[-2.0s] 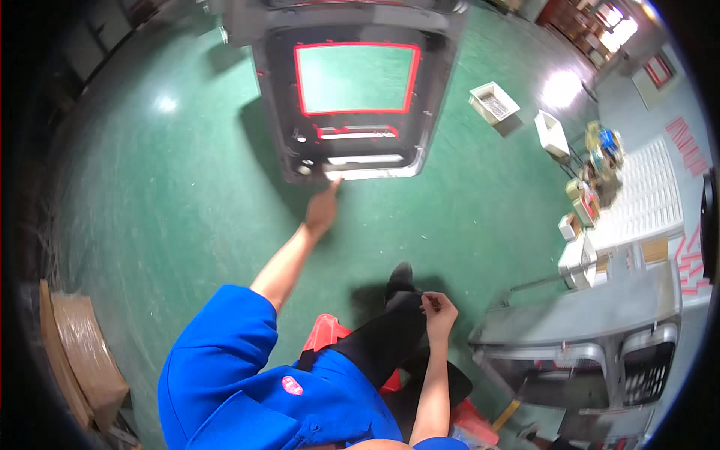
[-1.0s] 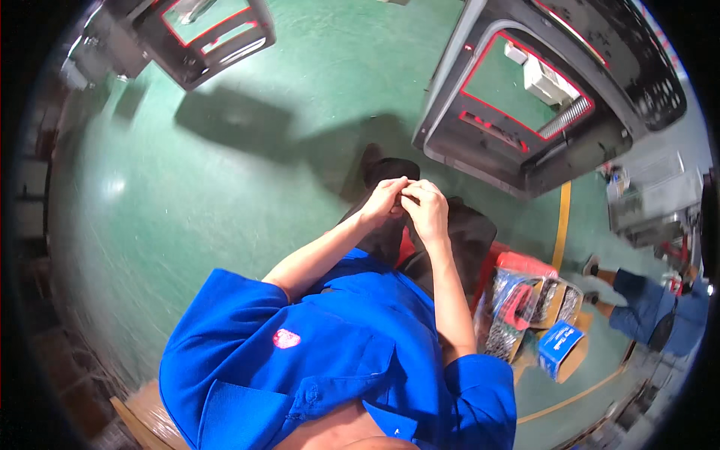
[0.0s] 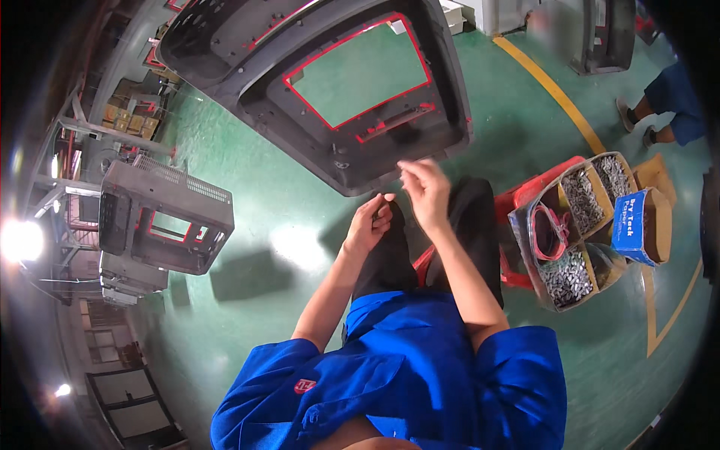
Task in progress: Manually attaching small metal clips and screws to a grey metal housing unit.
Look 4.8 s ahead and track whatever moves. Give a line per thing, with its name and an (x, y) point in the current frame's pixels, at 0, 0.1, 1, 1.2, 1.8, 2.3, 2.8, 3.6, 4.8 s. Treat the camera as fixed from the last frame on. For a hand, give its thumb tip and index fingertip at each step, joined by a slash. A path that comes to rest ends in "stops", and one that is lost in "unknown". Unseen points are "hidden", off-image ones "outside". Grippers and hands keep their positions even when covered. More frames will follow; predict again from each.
grey metal housing unit: (332, 79) (332, 79) (304, 79) (297, 85) (275, 97) (268, 106) (267, 108) (269, 119) (289, 115)
left hand: (377, 195)/(391, 198) (383, 191)/(396, 191) (382, 186)/(379, 168) (382, 192)/(377, 173) (404, 206)/(394, 176) (406, 204)/(397, 175) (400, 196)/(390, 167) (396, 172)/(394, 162) (361, 155)/(376, 162)
right hand: (407, 175)/(405, 165) (446, 150)/(449, 141) (476, 172)/(480, 169) (442, 99)/(444, 94) (337, 10)/(343, 5) (310, 10)/(319, 6) (306, 14)/(312, 10) (309, 36)/(317, 32) (369, 162)/(365, 160)

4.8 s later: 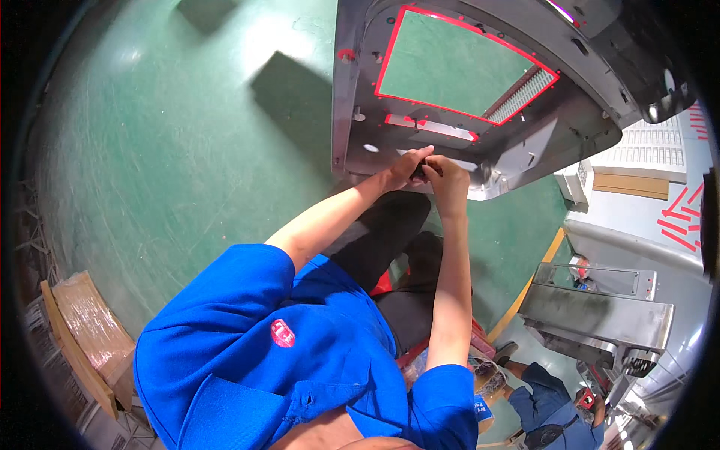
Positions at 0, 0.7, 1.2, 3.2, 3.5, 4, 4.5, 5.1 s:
grey metal housing unit: (489, 79) (506, 51) (509, 44) (550, 331) stops
grey metal housing unit: (596, 315) (596, 315) (596, 315) (596, 315) (596, 315) (596, 315) (596, 315) (585, 355)
handful of small dark metal clips: (419, 173) (427, 190) (425, 196) hidden hidden hidden (456, 345) hidden
left hand: (431, 149)/(428, 171) (435, 174)/(437, 193) (434, 180)/(432, 199) (451, 322)/(453, 326) (457, 327)/(456, 334) (455, 331)/(455, 339) (466, 340)/(470, 340) (537, 333)/(548, 319)
right hand: (428, 166)/(429, 160) (554, 31)/(557, 29) outside (451, 339)/(453, 336) (448, 347)/(454, 343) (449, 356)/(453, 357) (577, 391)/(582, 390) (601, 374)/(603, 376)

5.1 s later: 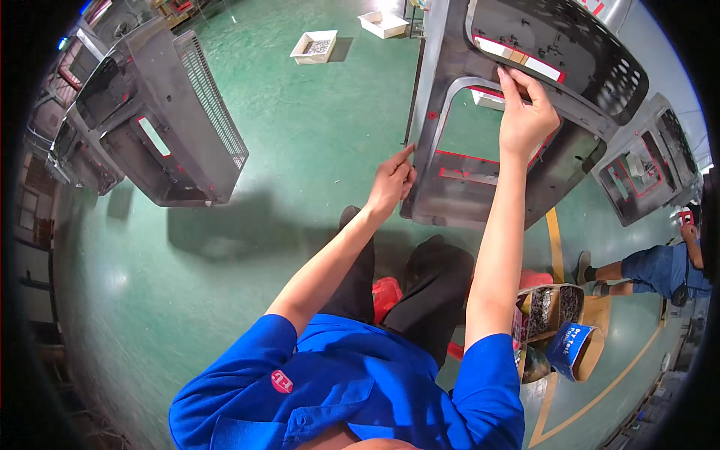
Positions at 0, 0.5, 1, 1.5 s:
grey metal housing unit: (512, 118) (515, 121) (494, 126) (464, 118)
left hand: (407, 164)/(412, 146) (413, 182)/(416, 164) (421, 199)/(423, 178) (406, 194)/(405, 172)
right hand: (504, 74)/(512, 71) (503, 88)/(511, 91) (535, 111)/(547, 110) (458, 158)/(465, 156)

